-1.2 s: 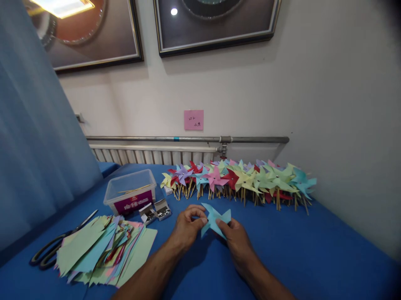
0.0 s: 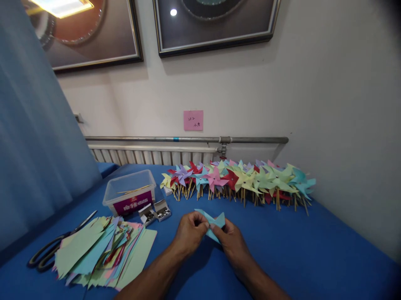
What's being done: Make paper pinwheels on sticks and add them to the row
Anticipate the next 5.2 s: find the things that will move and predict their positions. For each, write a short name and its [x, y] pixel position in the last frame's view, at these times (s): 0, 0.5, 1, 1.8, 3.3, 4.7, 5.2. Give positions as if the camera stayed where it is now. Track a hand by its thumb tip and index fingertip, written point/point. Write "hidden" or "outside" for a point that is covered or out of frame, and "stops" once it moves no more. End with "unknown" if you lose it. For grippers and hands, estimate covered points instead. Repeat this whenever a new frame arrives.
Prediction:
left hand: [209, 224]/[206, 227] [207, 224]/[206, 227] [207, 223]/[206, 226] [211, 222]/[205, 224] [212, 226]/[206, 226] [140, 176]/[138, 179] unknown

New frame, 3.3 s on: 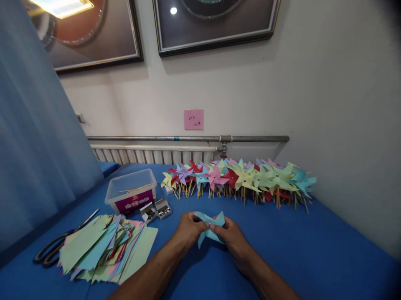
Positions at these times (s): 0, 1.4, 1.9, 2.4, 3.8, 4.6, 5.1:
light blue paper pinwheel: [209, 227] [208, 226] [208, 227] [209, 224] [214, 220] stops
left hand: [212, 223]/[206, 224] [141, 175]/[140, 178] unknown
right hand: [208, 223]/[211, 222] [209, 221]/[209, 221] [209, 222]/[210, 222] [211, 221]/[211, 221] [213, 217]/[217, 217] stops

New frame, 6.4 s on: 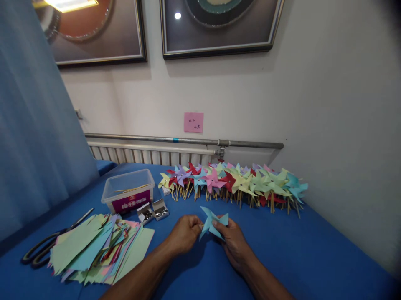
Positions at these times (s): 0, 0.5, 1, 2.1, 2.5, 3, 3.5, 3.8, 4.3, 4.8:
light blue paper pinwheel: [212, 223] [212, 222] [212, 222] [207, 202] [207, 203] [205, 202] [206, 203] [210, 208] [211, 204] [214, 206]
thin wooden stick: hidden hidden hidden [197, 215] [198, 219] [200, 216] [200, 218] [201, 219] [203, 219] [206, 225]
small metal thumbtack: hidden hidden hidden [207, 201] [207, 201] [205, 200] [206, 201] [210, 206] [211, 204] [214, 206]
left hand: [202, 227]/[202, 232] [202, 226]/[203, 231] [201, 225]/[203, 231] [196, 221]/[196, 224] [196, 225]/[197, 226] [201, 225]/[198, 225] [202, 225]/[198, 225] [200, 225]/[198, 228] [204, 226]/[201, 226] [205, 232]/[204, 230]
right hand: [211, 219]/[215, 219] [211, 218]/[215, 218] [211, 218]/[215, 218] [221, 208]/[221, 207] [222, 210]/[222, 205] [213, 217]/[211, 218] [219, 211]/[216, 216] [224, 207]/[224, 214] [211, 217]/[214, 226] [208, 219]/[212, 227]

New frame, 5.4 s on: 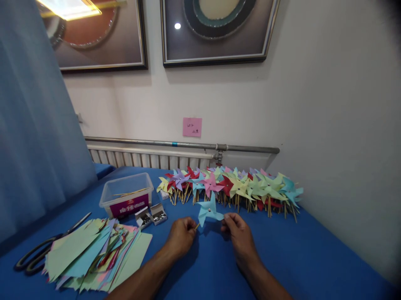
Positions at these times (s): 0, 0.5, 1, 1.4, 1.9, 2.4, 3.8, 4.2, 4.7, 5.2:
left hand: [193, 231]/[196, 231] [200, 233]/[198, 232] [201, 234]/[199, 233] [204, 235]/[201, 236] [196, 231]/[198, 234] [191, 231]/[195, 233] [193, 230]/[197, 232] [199, 229]/[197, 231] [197, 233]/[198, 234] [200, 230]/[197, 231]
right hand: [223, 212]/[223, 219] [209, 220]/[212, 231] [208, 221]/[209, 231] [208, 220]/[207, 229] [215, 216]/[214, 218] [223, 211]/[224, 221] [223, 213]/[224, 214] [213, 218]/[214, 225] [224, 211]/[225, 219] [214, 217]/[217, 228]

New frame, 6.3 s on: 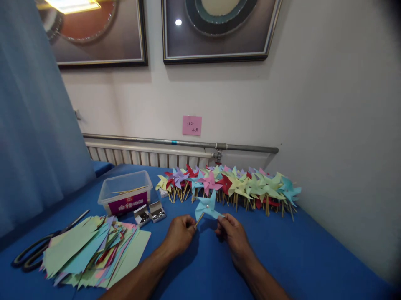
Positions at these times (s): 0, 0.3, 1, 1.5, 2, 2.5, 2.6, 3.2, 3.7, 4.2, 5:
left hand: [196, 227]/[196, 229] [197, 227]/[196, 228] [193, 226]/[195, 229] [195, 228]/[196, 229] [191, 226]/[194, 228] [197, 227]/[195, 228] [194, 228]/[195, 229] [193, 227]/[194, 228] [201, 226]/[196, 227] [200, 228]/[198, 229] [204, 232]/[201, 234]
right hand: [216, 213]/[220, 225] [212, 216]/[212, 223] [221, 210]/[225, 222] [213, 215]/[212, 220] [220, 212]/[223, 221] [210, 216]/[212, 224] [216, 212]/[217, 221] [215, 214]/[217, 225] [208, 218]/[210, 227] [202, 224]/[204, 231] [204, 221]/[203, 225]

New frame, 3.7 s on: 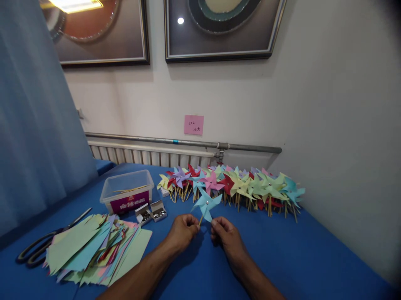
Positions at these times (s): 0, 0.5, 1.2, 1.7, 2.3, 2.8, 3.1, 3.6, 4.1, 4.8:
light blue paper pinwheel: [207, 203] [208, 205] [212, 206] [199, 198] [194, 181] stops
small metal thumbtack: [207, 202] [208, 203] [212, 205] [198, 198] hidden hidden hidden hidden hidden hidden
light green paper sheet: [71, 242] [71, 242] [71, 242] [71, 242] [71, 242] [71, 242] [71, 242] [71, 242] [71, 242] [75, 233]
left hand: [202, 226]/[198, 227] [201, 228]/[199, 229] [205, 232]/[202, 234] [194, 220]/[196, 223] [187, 197]/[188, 198] [189, 199]/[189, 200] [190, 199]/[191, 201] [136, 269]/[141, 269] [70, 251]/[75, 251] [72, 245]/[77, 247]
right hand: [210, 218]/[212, 228] [204, 224]/[206, 231] [206, 221]/[205, 225] unknown

